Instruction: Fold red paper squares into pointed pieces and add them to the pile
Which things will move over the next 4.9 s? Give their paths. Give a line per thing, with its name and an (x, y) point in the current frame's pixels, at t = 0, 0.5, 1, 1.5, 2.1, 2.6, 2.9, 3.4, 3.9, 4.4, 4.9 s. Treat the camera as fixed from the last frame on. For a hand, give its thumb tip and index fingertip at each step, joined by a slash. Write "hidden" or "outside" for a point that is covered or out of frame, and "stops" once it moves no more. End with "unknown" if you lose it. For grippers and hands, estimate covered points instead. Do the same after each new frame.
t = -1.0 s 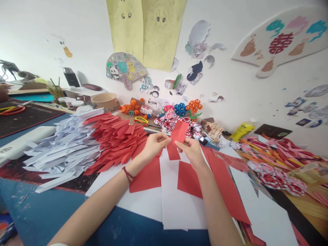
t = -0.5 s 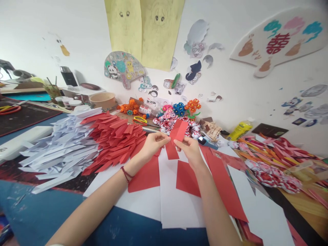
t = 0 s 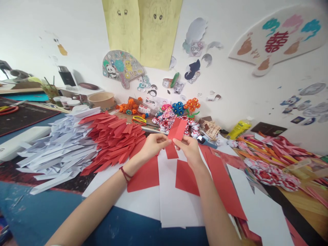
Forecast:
red paper piece: (177, 130) (177, 130) (177, 130) (181, 132) (181, 139) (172, 149) (171, 142) (172, 142) stops
left hand: (172, 140)/(169, 144) (175, 145)/(169, 148) (175, 143)/(170, 147) (172, 140)/(169, 144) (173, 144)/(170, 149) (167, 139)/(166, 141) (163, 137)/(165, 136) (168, 135)/(167, 135) (170, 137)/(169, 138) stops
right hand: (174, 139)/(174, 140) (173, 139)/(174, 141) (174, 139)/(174, 141) (174, 139)/(175, 142) (178, 136)/(177, 139) (167, 145)/(167, 145) (168, 141)/(167, 145) (170, 140)/(171, 145) (171, 141)/(175, 148) (171, 141)/(173, 147) (172, 141)/(175, 148)

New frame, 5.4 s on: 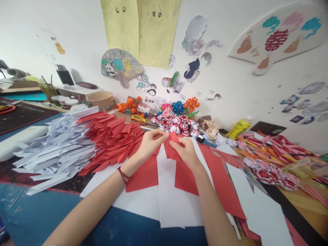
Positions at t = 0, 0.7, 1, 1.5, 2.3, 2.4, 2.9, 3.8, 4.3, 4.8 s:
red paper piece: (172, 144) (171, 144) (172, 144) (173, 144) (174, 143) (174, 143) (172, 148) (175, 135) (172, 133) (180, 135)
left hand: (169, 136)/(168, 138) (167, 132)/(167, 138) (169, 136)/(166, 142) (168, 136)/(165, 144) (169, 137)/(164, 144) (168, 136)/(163, 144) (167, 137)/(164, 144) (170, 137)/(166, 139) (171, 141)/(167, 144) (162, 143)/(174, 136)
right hand: (171, 141)/(175, 149) (171, 141)/(172, 148) (172, 141)/(174, 148) (172, 141)/(179, 149) (173, 140)/(180, 148) (173, 140)/(179, 148) (169, 144)/(176, 151) (171, 140)/(171, 141) (171, 139)/(174, 144) (176, 140)/(179, 147)

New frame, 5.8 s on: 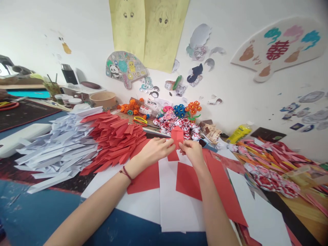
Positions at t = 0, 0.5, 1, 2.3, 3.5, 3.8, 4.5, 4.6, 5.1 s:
left hand: (168, 148)/(171, 148) (172, 144)/(173, 143) (173, 141)/(171, 141) (174, 141)/(170, 144) (171, 138)/(170, 143) (171, 139)/(170, 141) (173, 141)/(171, 145) stops
right hand: (178, 142)/(180, 150) (176, 142)/(176, 144) stops

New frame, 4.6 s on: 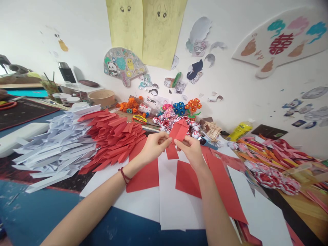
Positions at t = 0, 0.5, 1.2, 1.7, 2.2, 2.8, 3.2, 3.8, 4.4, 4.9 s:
red paper piece: (179, 131) (179, 130) (180, 131) (179, 132) (177, 139) (172, 148) (170, 150) (171, 149) (171, 150) (171, 152)
left hand: (172, 139)/(170, 144) (174, 141)/(170, 146) (173, 141)/(170, 147) (170, 139)/(168, 142) (168, 140)/(167, 143) (166, 148)/(164, 148) (165, 148)/(164, 146) (166, 147)/(166, 146) (165, 147)/(167, 147) (164, 147)/(167, 149)
right hand: (175, 141)/(174, 141) (176, 140)/(175, 141) (176, 139)/(175, 140) (180, 135)/(178, 134) (183, 137)/(181, 135) (177, 147)/(178, 149) (176, 150)/(176, 149) (177, 149)/(173, 146) (177, 148)/(174, 146) (179, 149)/(174, 149)

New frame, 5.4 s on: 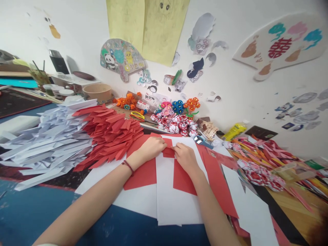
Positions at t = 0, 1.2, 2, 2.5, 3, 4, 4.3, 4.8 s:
right hand: (176, 149)/(172, 148) (176, 153)/(170, 149) (178, 153)/(173, 153) (179, 152)/(173, 149) (180, 152)/(173, 149) (174, 154)/(174, 156) stops

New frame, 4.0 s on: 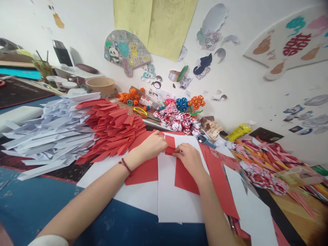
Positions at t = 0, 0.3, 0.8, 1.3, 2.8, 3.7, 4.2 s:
left hand: (164, 147)/(161, 150) (165, 146)/(162, 148) (165, 146)/(161, 146) (164, 145)/(161, 146) (163, 145)/(161, 143) (163, 148)/(172, 153) (160, 145)/(163, 151)

